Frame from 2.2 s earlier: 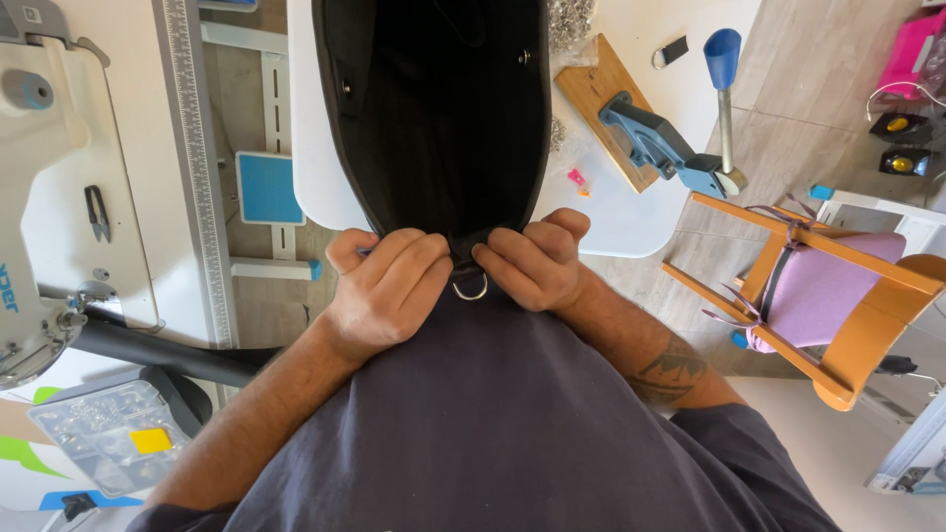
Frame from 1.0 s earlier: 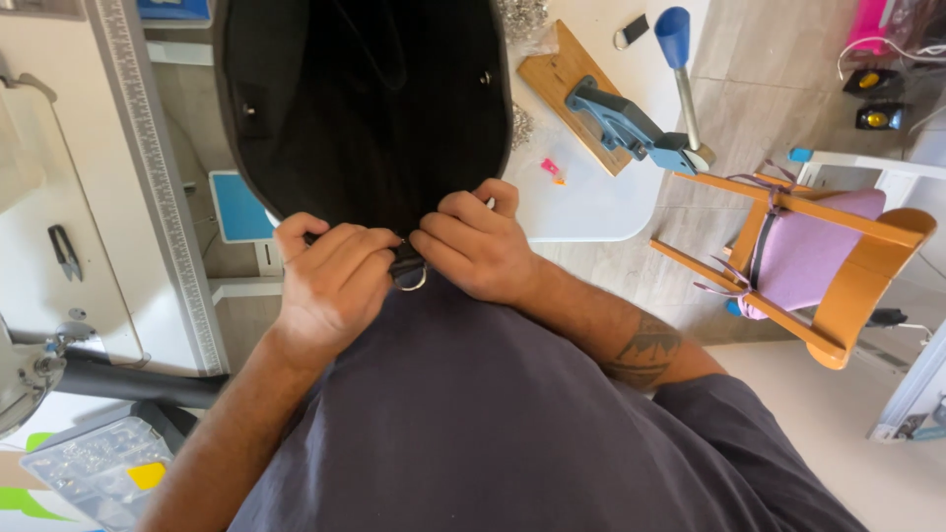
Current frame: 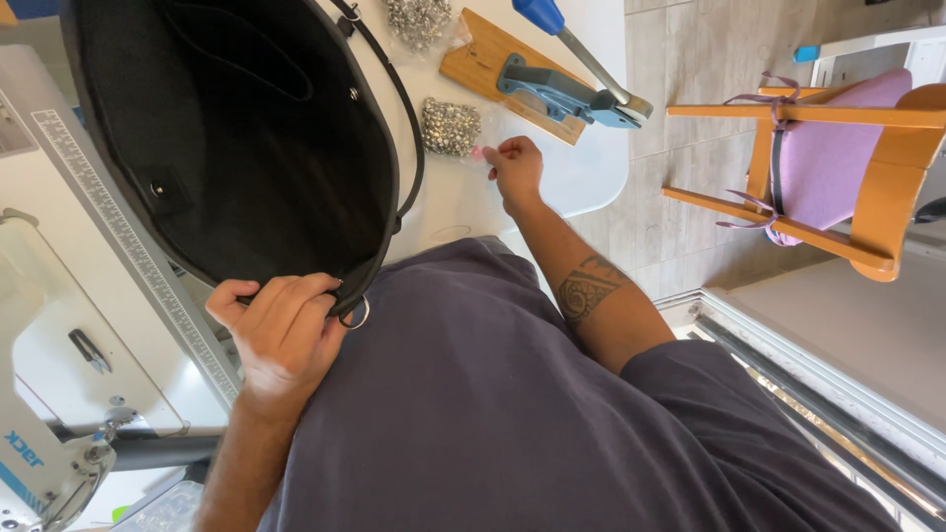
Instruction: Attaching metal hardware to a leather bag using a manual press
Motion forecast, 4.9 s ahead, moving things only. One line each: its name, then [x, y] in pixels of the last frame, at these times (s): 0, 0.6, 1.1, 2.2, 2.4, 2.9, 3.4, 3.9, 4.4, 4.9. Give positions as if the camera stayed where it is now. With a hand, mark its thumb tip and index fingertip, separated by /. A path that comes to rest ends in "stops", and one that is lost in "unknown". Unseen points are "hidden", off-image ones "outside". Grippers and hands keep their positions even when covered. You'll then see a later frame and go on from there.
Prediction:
black leather bag: [236, 140] [236, 146] [228, 154] [234, 162] [235, 168] [235, 171] [233, 170] [226, 161] [221, 157] [229, 160]
clear bag of silver rivets: [449, 129] [445, 124] [417, 114] [426, 114] [416, 111] [431, 115] [441, 120] [445, 111] [458, 110] [448, 104]
left hand: [317, 294]/[333, 313] [314, 299]/[330, 318] [326, 287]/[318, 321] [309, 300]/[318, 316] [308, 303]/[318, 324] [308, 297]/[307, 326] [301, 296]/[306, 324] [319, 288]/[310, 321] [306, 293]/[318, 315] [310, 296]/[321, 316]
right hand: [487, 150]/[496, 152] [461, 162]/[473, 156] [442, 135]/[429, 110] [451, 141]/[465, 145] [448, 118]/[433, 100] [442, 126]/[434, 79] [447, 123]/[449, 71] [457, 100]/[465, 71] [475, 118]/[500, 110] [485, 121]/[499, 113]

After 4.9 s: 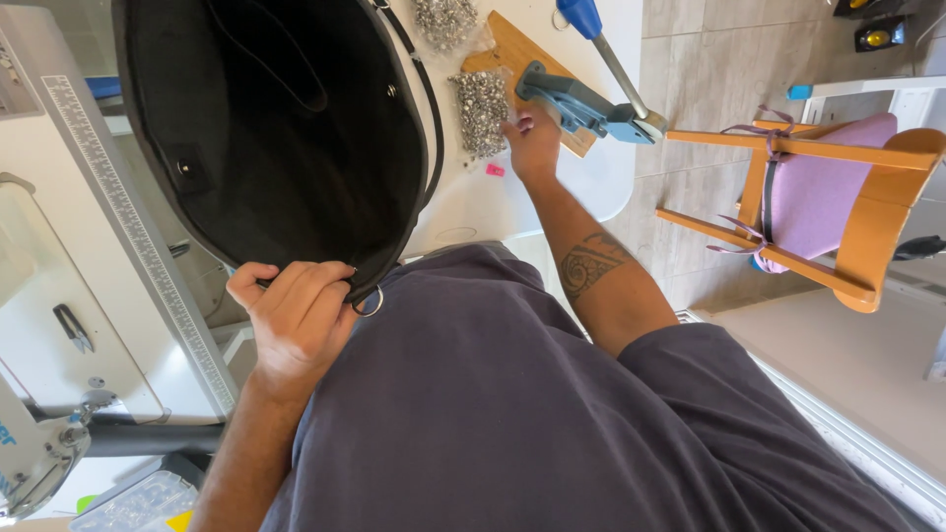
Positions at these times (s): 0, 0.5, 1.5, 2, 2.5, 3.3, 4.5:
black leather bag: [269, 136] [274, 142] [305, 133] [312, 131] [316, 124] [300, 125] [286, 129]
small silver rivet: hidden hidden [368, 262] [375, 259] [390, 258] hidden hidden
left hand: [336, 279]/[344, 300] [339, 283]/[343, 301] [335, 276]/[360, 281] [343, 278]/[364, 290] [358, 282]/[367, 291] [329, 269]/[352, 291] [326, 277]/[340, 298]
right hand: [503, 127]/[516, 121] [465, 187]/[470, 179] [360, 255]/[364, 259] [369, 255]/[371, 257] [392, 257]/[387, 252] [484, 150]/[485, 149] [442, 56]/[443, 51]

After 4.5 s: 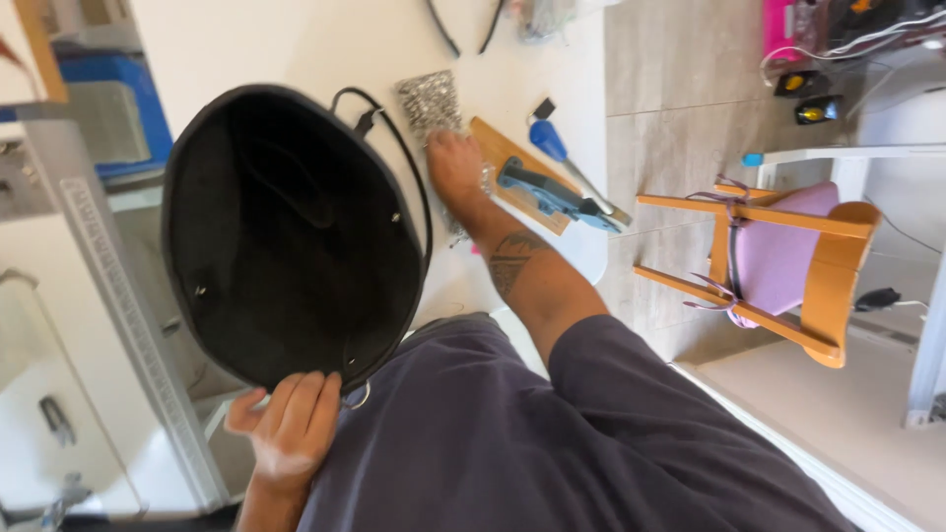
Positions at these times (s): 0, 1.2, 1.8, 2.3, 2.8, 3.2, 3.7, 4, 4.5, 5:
black leather bag: [293, 239] [275, 233] [264, 246] [291, 244] [288, 252] [289, 264] [289, 266] [271, 244] [251, 245] [245, 246]
small silver rivet cap: hidden hidden hidden [323, 355] [320, 362] [355, 389] [390, 386] [385, 354] [337, 321] [346, 291]
left hand: [324, 373]/[337, 392] [308, 387]/[331, 368] [331, 400]/[294, 387] [332, 384]/[290, 377] [333, 390]/[282, 379] [324, 379]/[248, 382] [342, 408]/[337, 371] [329, 336]/[327, 326] [312, 304]/[303, 291] [333, 303]/[331, 297]
right hand: [431, 151]/[431, 147] [318, 332]/[319, 330] [332, 378]/[329, 371] [320, 354]/[311, 357] [318, 363]/[317, 363] [348, 398]/[351, 386] [388, 384]/[389, 383] [384, 354]/[387, 356] [346, 315]/[342, 318] [355, 291]/[352, 292]

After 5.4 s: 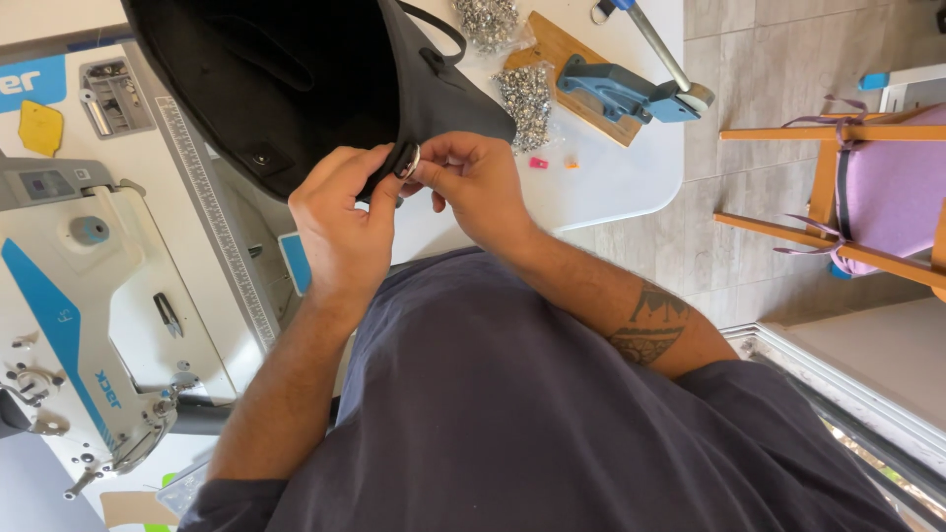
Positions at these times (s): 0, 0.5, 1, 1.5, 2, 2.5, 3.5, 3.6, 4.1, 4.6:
black leather bag: [296, 81] [302, 84] [295, 81] [302, 89] [286, 117] [295, 120] [282, 125] [290, 121] [271, 117] [279, 119]
small silver rivet: hidden hidden hidden hidden hidden hidden [483, 115] [429, 99] [339, 231] [345, 228]
left hand: [400, 161]/[397, 152] [412, 175]/[411, 160] [403, 182]/[402, 164] [369, 221]/[383, 217] [318, 260]/[349, 245] [321, 260]/[315, 250] [310, 242]/[332, 248] [315, 240]/[332, 248] [305, 242]/[327, 245] [320, 237]/[335, 244]
right hand: [407, 165]/[409, 165] [412, 163]/[422, 167] [409, 171]/[431, 166] [462, 209]/[475, 207] [491, 82]/[485, 62] [487, 52]/[497, 56] [480, 118]/[484, 120] [417, 104]/[427, 102] [332, 233]/[340, 227] [340, 230]/[349, 225]

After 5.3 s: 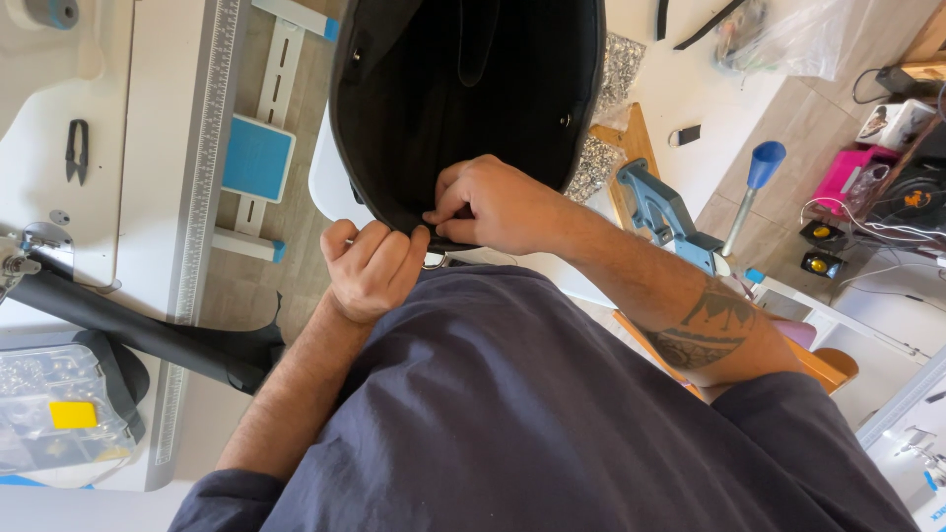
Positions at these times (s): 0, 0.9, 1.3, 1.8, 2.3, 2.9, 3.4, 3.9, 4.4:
black leather bag: [466, 103] [509, 113] [482, 85] [489, 98] [498, 113] [504, 129] stops
left hand: [415, 229]/[422, 238] [473, 225]/[468, 236] [459, 224]/[455, 235] [474, 233]/[472, 229] [464, 247]/[465, 231] [456, 272]/[448, 250] [407, 287]/[399, 272] [410, 277]/[407, 266] [440, 272]/[421, 245]
right hand: [432, 231]/[433, 229] [540, 284]/[537, 277] [553, 276]/[551, 268] [564, 243]/[567, 237] [533, 222]/[539, 218] [556, 161]/[569, 136] [575, 110]/[574, 122] [581, 114]/[575, 122] [551, 221]/[548, 219]

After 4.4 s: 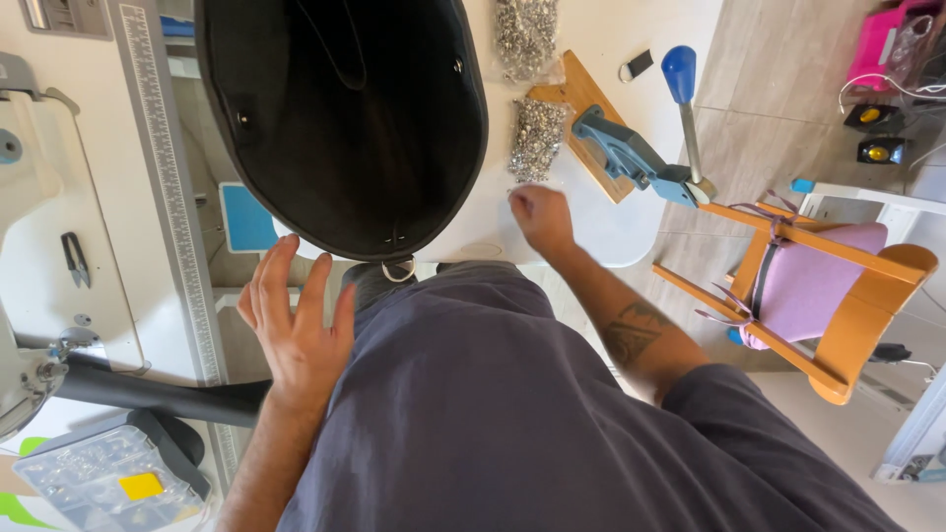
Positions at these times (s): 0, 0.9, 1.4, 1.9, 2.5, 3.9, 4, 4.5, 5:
black leather bag: [343, 111] hidden hidden [400, 139] [363, 139] [307, 115] [298, 135] [342, 149] [288, 181]
right hand: [513, 194]/[511, 192] [537, 237]/[534, 233] [551, 235]/[548, 232] [446, 233]/[445, 188] [448, 204]/[464, 182] [406, 155]/[435, 72] [388, 190]/[426, 128] [345, 287]/[427, 239] [471, 264]/[514, 207]

